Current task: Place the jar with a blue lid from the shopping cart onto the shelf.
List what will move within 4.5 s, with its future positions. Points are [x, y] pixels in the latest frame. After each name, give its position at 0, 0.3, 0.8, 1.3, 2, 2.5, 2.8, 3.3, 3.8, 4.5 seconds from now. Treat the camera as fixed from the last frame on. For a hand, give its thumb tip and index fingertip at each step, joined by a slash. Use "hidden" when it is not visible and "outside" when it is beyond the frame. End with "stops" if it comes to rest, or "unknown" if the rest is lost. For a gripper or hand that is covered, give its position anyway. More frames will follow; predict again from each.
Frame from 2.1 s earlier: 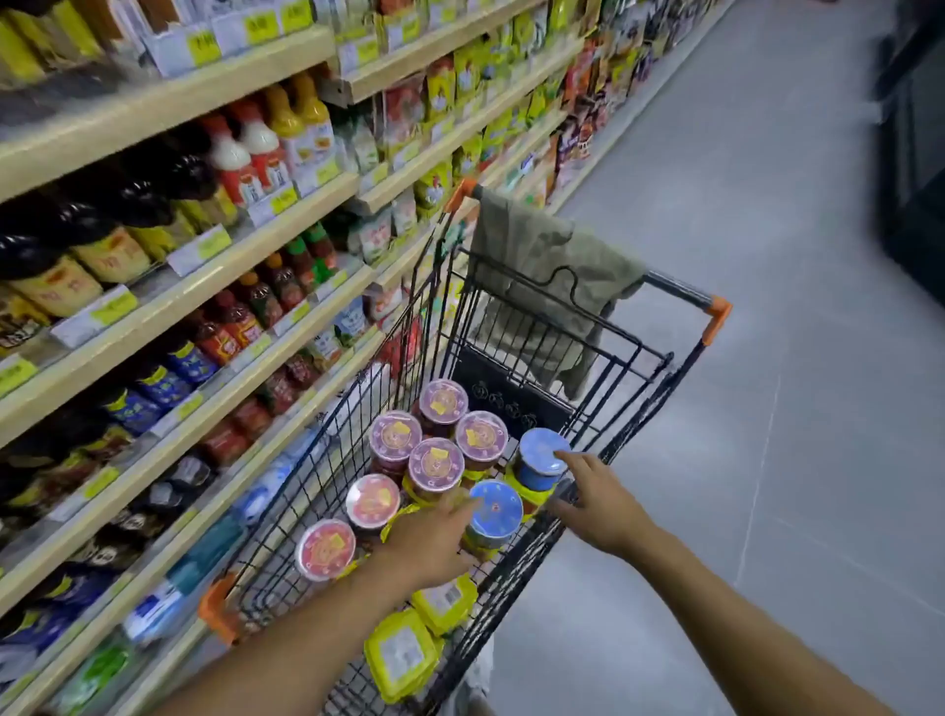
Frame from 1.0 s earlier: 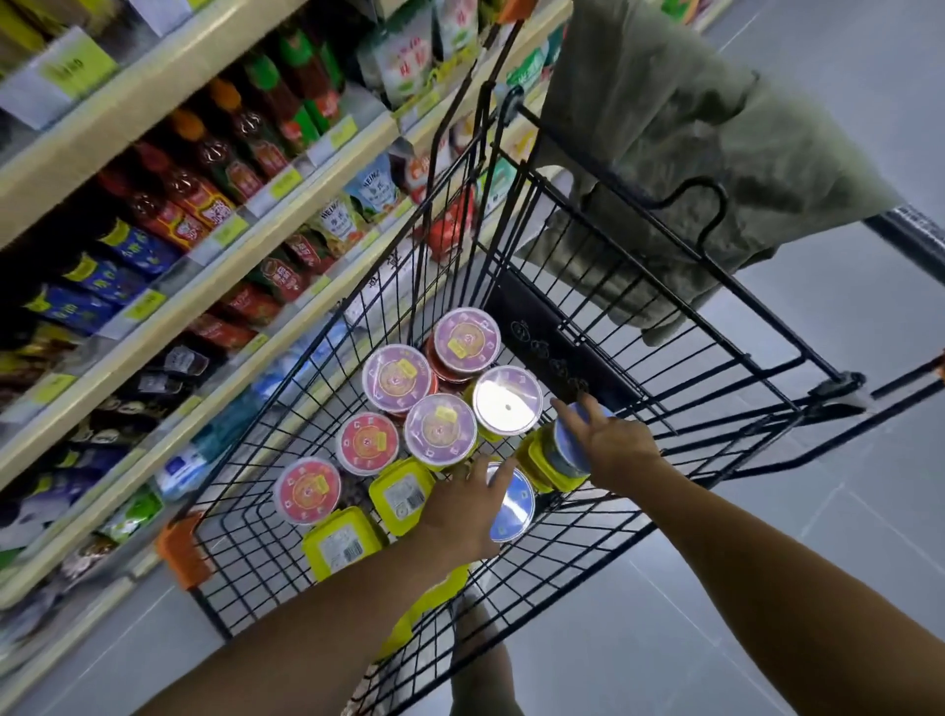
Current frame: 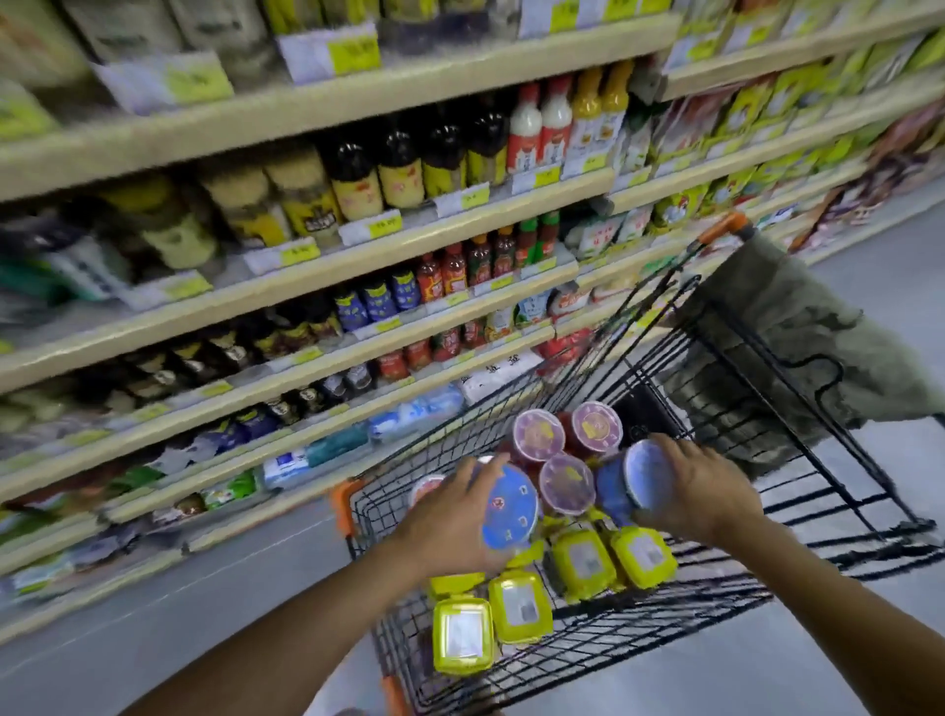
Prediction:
blue-lidded jar: [506, 509] [303, 516] outside hidden hidden hidden hidden hidden hidden hidden
blue-lidded jar: [635, 481] [476, 428] [78, 475] outside hidden hidden hidden outside outside outside
left hand: [520, 551]/[504, 449] [342, 554]/[297, 447] outside unknown
right hand: [622, 516]/[649, 441] [466, 480]/[493, 373] [46, 542]/[82, 380] outside unknown

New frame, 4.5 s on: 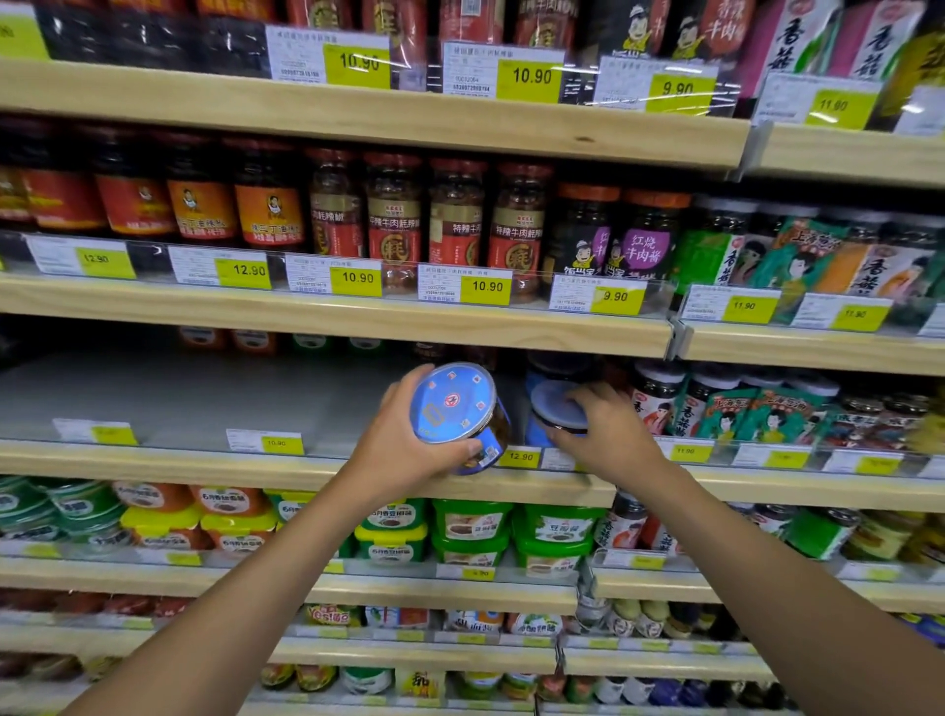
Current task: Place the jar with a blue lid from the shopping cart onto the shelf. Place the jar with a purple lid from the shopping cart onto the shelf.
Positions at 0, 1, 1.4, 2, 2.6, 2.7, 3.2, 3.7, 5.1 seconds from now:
blue-lidded jar: [461, 415] [575, 386] stops
left hand: [477, 446]/[439, 366] [588, 390]/[564, 357] [543, 416]/[544, 386] [561, 420]/[549, 382] [542, 568]/[550, 461] [543, 621]/[561, 507] outside outside outside
right hand: [549, 431]/[568, 404] [582, 404]/[597, 387] [587, 406]/[599, 389] [592, 413]/[597, 399] [587, 538]/[635, 459] [594, 591]/[645, 502] outside outside outside

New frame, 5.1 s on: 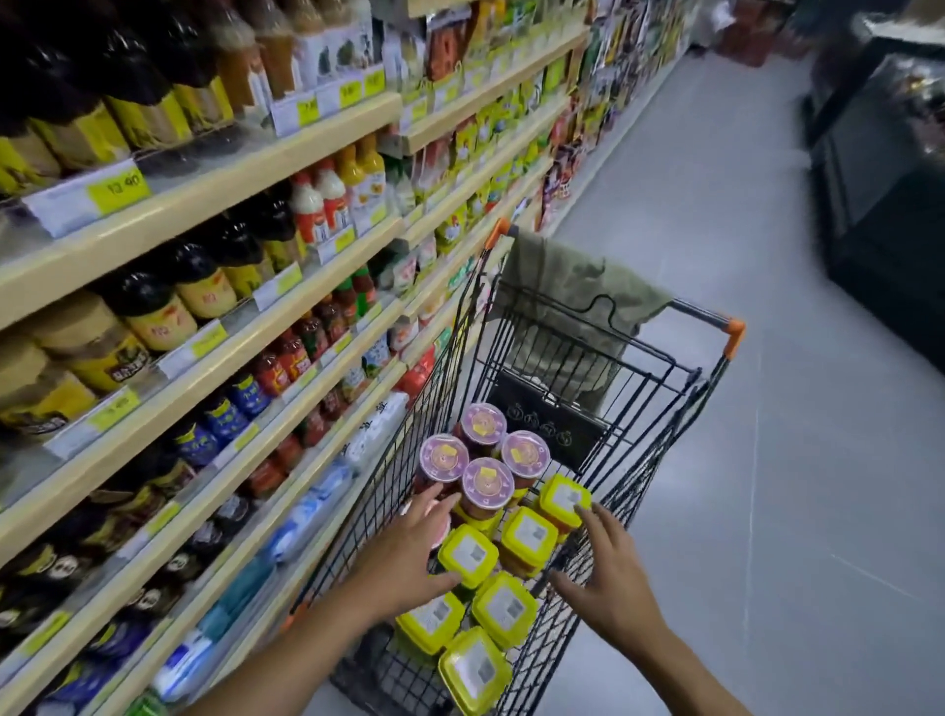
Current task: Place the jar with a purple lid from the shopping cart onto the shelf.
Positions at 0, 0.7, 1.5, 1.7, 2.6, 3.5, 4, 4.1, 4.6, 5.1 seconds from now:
purple-lidded jar: [486, 489] [486, 489] [495, 491] [492, 483] [330, 470] hidden hidden hidden hidden hidden
purple-lidded jar: [524, 458] [524, 458] [521, 459] [527, 457] [483, 435] outside hidden hidden hidden hidden
left hand: [466, 571]/[459, 486] [495, 509]/[485, 446] [495, 509]/[488, 446] [498, 501]/[480, 442] [353, 525]/[300, 406] unknown
right hand: [547, 571]/[579, 501] [538, 484]/[543, 436] [523, 481]/[525, 425] [523, 481]/[533, 423] [458, 473]/[495, 378] unknown

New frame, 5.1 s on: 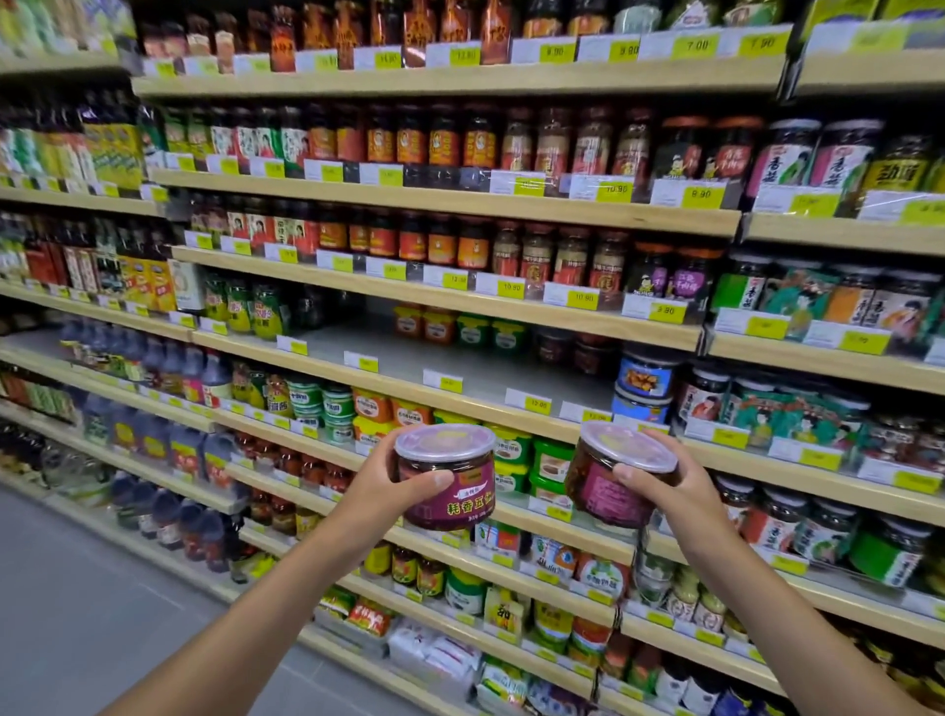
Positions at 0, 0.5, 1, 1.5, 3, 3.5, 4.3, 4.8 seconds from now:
purple-lidded jar: [446, 475] [505, 402] [515, 381] [467, 363] [465, 362] [469, 362] [543, 350] [570, 346]
purple-lidded jar: [619, 472] [612, 418] [595, 397] [552, 389] [555, 375] [564, 370] [546, 381] [562, 375]
left hand: [454, 477]/[433, 430] [509, 405]/[490, 379] [517, 382]/[509, 364] [468, 364]/[478, 350] [467, 363]/[471, 346] [467, 361]/[473, 346] [548, 347]/[544, 332] [569, 349]/[568, 331]
right hand: [614, 465]/[632, 425] [612, 413]/[626, 389] [590, 385]/[617, 376] [545, 379]/[585, 371] [555, 384]/[557, 364] [567, 382]/[560, 353] [535, 376]/[562, 355] [555, 358]/[592, 342]

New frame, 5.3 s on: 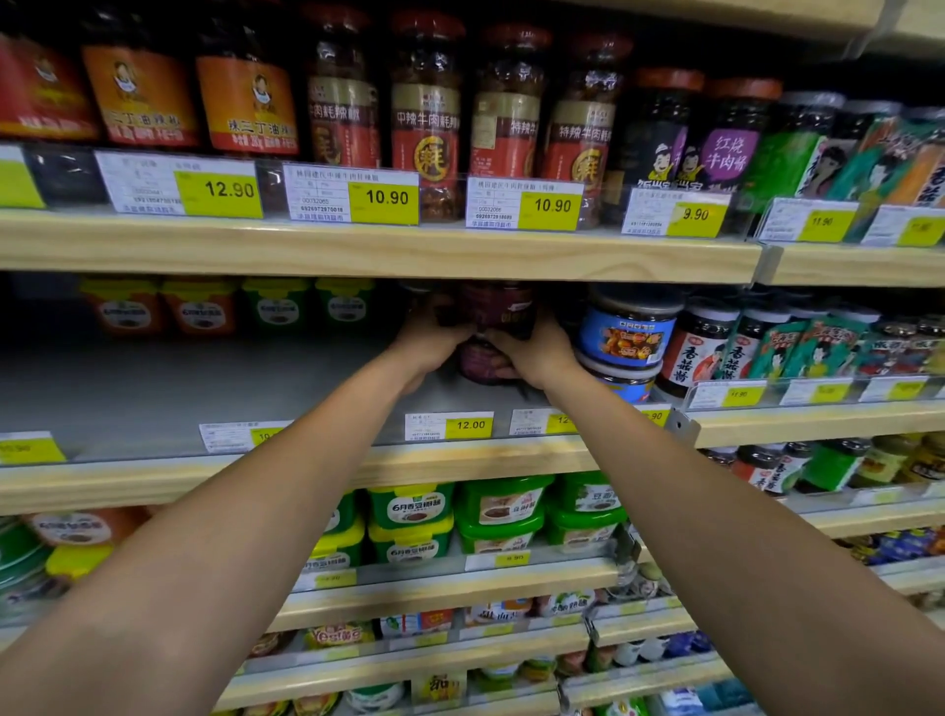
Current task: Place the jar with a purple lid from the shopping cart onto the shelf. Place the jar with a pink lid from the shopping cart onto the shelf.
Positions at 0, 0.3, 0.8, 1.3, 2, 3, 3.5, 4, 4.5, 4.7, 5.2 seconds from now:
left hand: [483, 330]/[473, 316] [490, 332]/[486, 316] [487, 348]/[480, 300] [501, 366]/[502, 335] [465, 377]/[451, 327] outside outside outside outside outside outside
right hand: [473, 329]/[509, 308] [482, 337]/[507, 313] [515, 353]/[516, 322] [524, 354]/[515, 337] [490, 386]/[499, 352] outside outside outside outside outside outside

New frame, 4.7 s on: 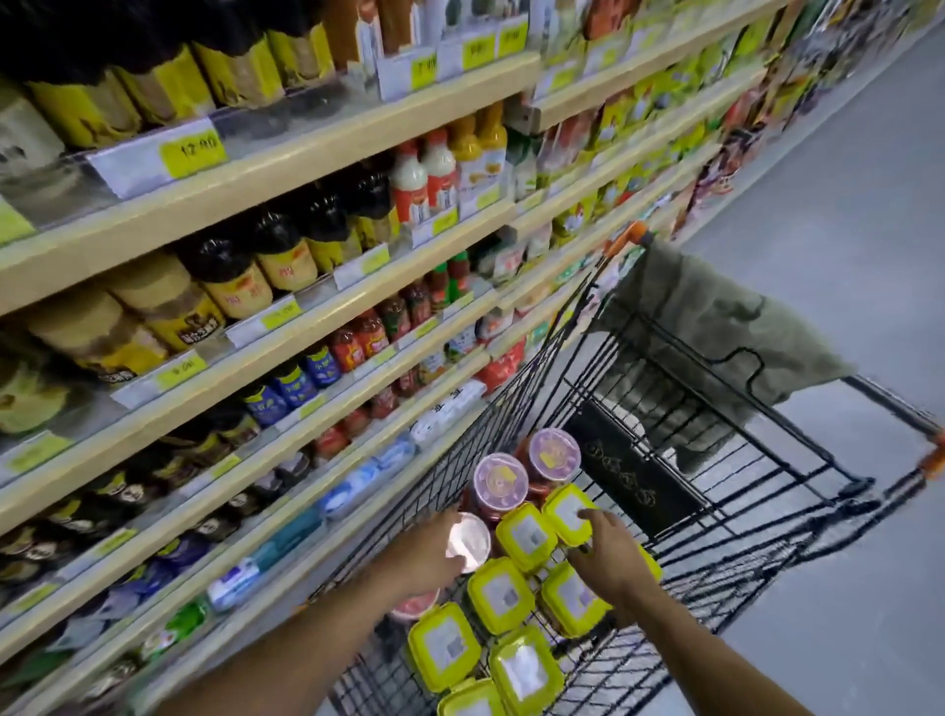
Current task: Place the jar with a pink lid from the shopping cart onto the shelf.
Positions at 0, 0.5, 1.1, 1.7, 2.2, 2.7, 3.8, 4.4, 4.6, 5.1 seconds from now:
purple-lidded jar: [499, 484] [499, 484] [503, 483] [508, 476] [434, 472] outside hidden hidden hidden hidden
purple-lidded jar: [551, 458] [551, 458] [545, 449] [559, 450] [534, 410] [202, 587] hidden hidden hidden hidden
left hand: [464, 560]/[459, 513] [491, 524]/[466, 472] [513, 511]/[478, 456] [525, 507]/[496, 454] [463, 506]/[407, 437] outside unknown
right hand: [564, 550]/[580, 513] [559, 500]/[581, 459] [525, 472]/[560, 425] [541, 473]/[569, 425] [515, 450]/[537, 378] [169, 691]/[194, 503] unknown

